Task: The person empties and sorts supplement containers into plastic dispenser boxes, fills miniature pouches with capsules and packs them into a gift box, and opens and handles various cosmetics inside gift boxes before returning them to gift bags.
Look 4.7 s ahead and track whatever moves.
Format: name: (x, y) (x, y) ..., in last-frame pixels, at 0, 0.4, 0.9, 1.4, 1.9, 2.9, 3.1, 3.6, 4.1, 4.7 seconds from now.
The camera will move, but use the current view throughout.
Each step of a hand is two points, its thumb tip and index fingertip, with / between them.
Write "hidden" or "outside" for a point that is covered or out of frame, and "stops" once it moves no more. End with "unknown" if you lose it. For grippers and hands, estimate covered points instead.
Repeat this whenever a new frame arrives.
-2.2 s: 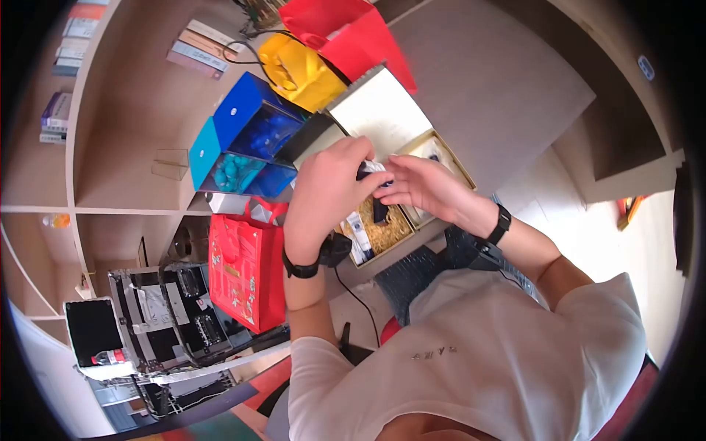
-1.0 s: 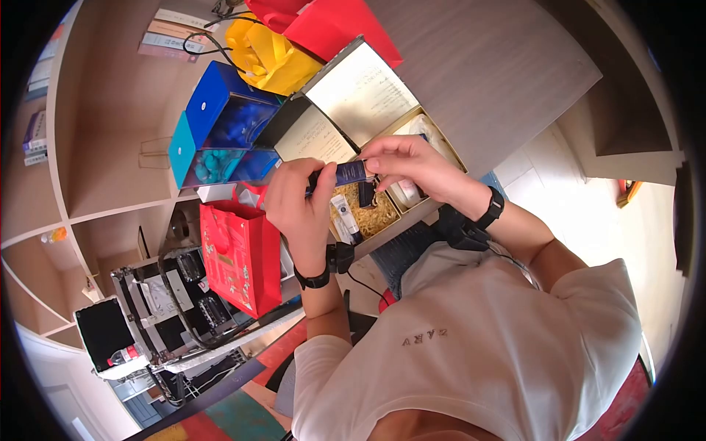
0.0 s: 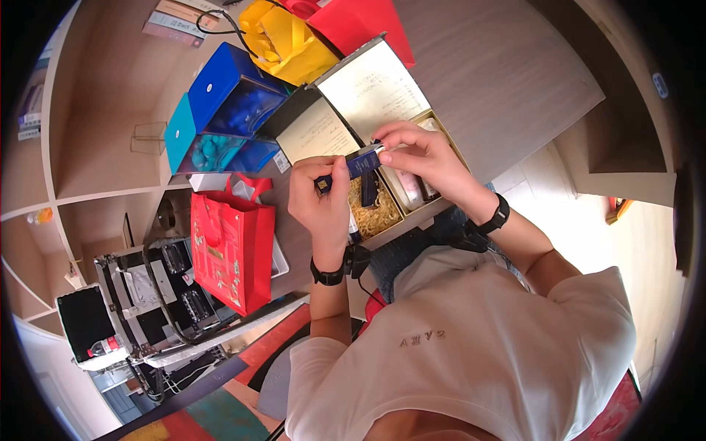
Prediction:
dark blue cosmetic carton: (353, 166) (341, 172) (347, 179) (352, 185) stops
shiny gold inner sleeve: (377, 147) (408, 122) (383, 164) (327, 176) (326, 179) (339, 175) (361, 169) (356, 194) (363, 193) (365, 194)
left hand: (339, 159)/(331, 168) (318, 166)/(312, 173) (377, 179)/(370, 156) (329, 183)/(314, 163) (328, 183)/(312, 168) (352, 185)/(326, 169) (372, 182)/(345, 162) (346, 189)/(351, 164) (358, 194)/(361, 169) (362, 195)/(357, 169)
right hand: (383, 156)/(381, 151) (429, 108)/(422, 111) (395, 156)/(381, 141) unknown

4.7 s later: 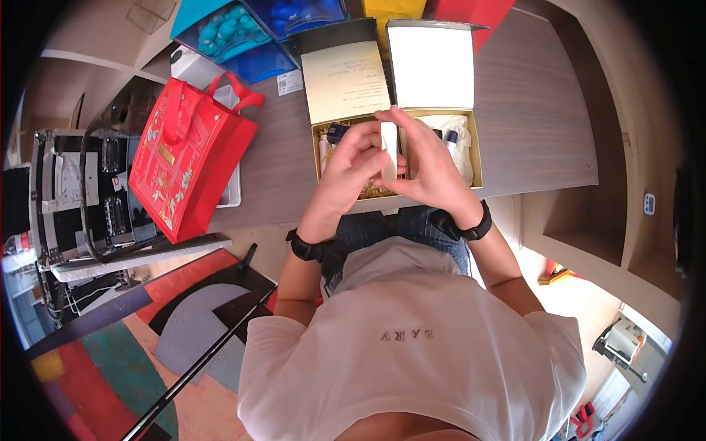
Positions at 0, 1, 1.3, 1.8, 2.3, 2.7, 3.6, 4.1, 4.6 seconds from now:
dark blue cosmetic carton: (338, 133) (338, 133) (378, 138) (372, 141) (370, 150) (380, 149) (379, 151) (388, 152) (377, 152)
shiny gold inner sleeve: (389, 151) (418, 152) (420, 156) (425, 162) (437, 152) (438, 149) (437, 146) (427, 154) (389, 147)
left hand: (384, 151)/(384, 124) (375, 151)/(370, 138) (361, 154)/(371, 132) (366, 154)/(368, 130) (379, 161)/(396, 137) (379, 160)/(386, 138) (383, 162)/(393, 139) (386, 165)/(401, 145) (385, 159)/(375, 138)
right hand: (381, 177)/(389, 104) (404, 152)/(407, 116) (425, 165)/(422, 138) (423, 169)/(422, 144) (435, 165)/(463, 136) (437, 158)/(460, 137) (437, 158)/(465, 135) (418, 160)/(438, 132) (384, 179)/(399, 123)

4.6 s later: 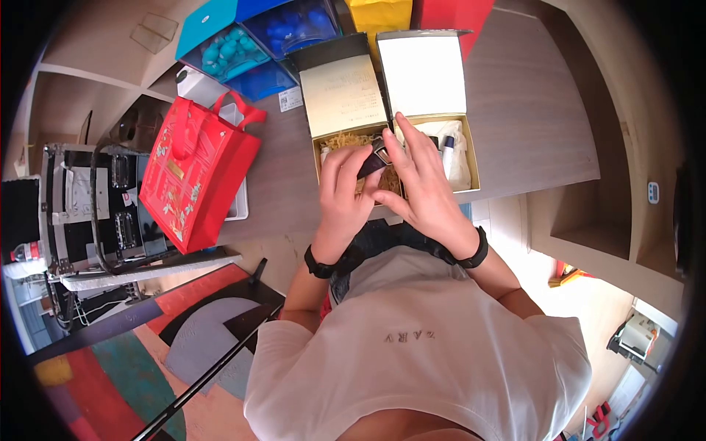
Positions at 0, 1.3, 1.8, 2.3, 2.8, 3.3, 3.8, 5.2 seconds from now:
dark blue cosmetic carton: (373, 161) (399, 168) (389, 168) (395, 158) (446, 157) (458, 168) stops
left hand: (380, 167)/(368, 146) (400, 178)/(399, 159) (393, 172)/(385, 157) (395, 168)/(391, 162) (441, 178)/(437, 151) (439, 187)/(434, 175) (418, 194)/(402, 144) (305, 117)/(293, 101)
right hand: (380, 186)/(389, 130) (413, 160)/(411, 142) (406, 168)/(403, 145) (399, 172)/(404, 139) (460, 144)/(459, 128) (461, 147)/(461, 142) (447, 162)/(455, 134) (476, 109)/(472, 91)

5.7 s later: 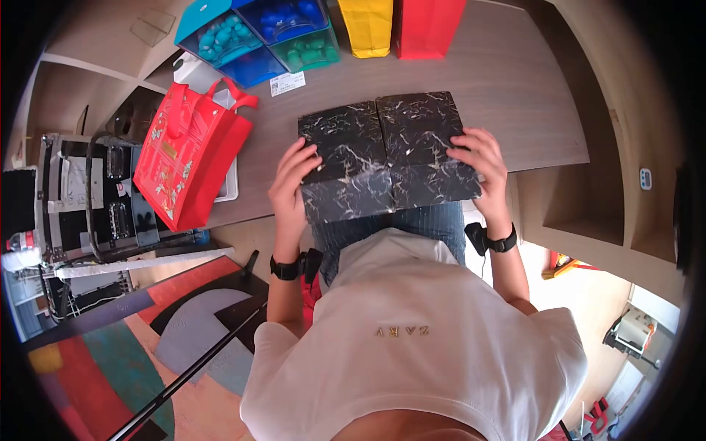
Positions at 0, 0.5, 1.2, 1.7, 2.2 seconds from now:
black marble gift box with straw filler: (344, 160) (345, 149) (345, 164) (315, 145) (375, 115)
black marble gift box with white lining: (427, 148) (428, 132) (424, 138) stops
left hand: (307, 171)/(315, 156) (343, 193)/(320, 172) (332, 205)/(322, 189) (322, 190)/(290, 177) (374, 184)/(336, 124)
right hand: (453, 171)/(451, 149) (464, 181)/(464, 140) (451, 193)/(449, 163) (432, 185)/(424, 150) (441, 142)/(430, 91)

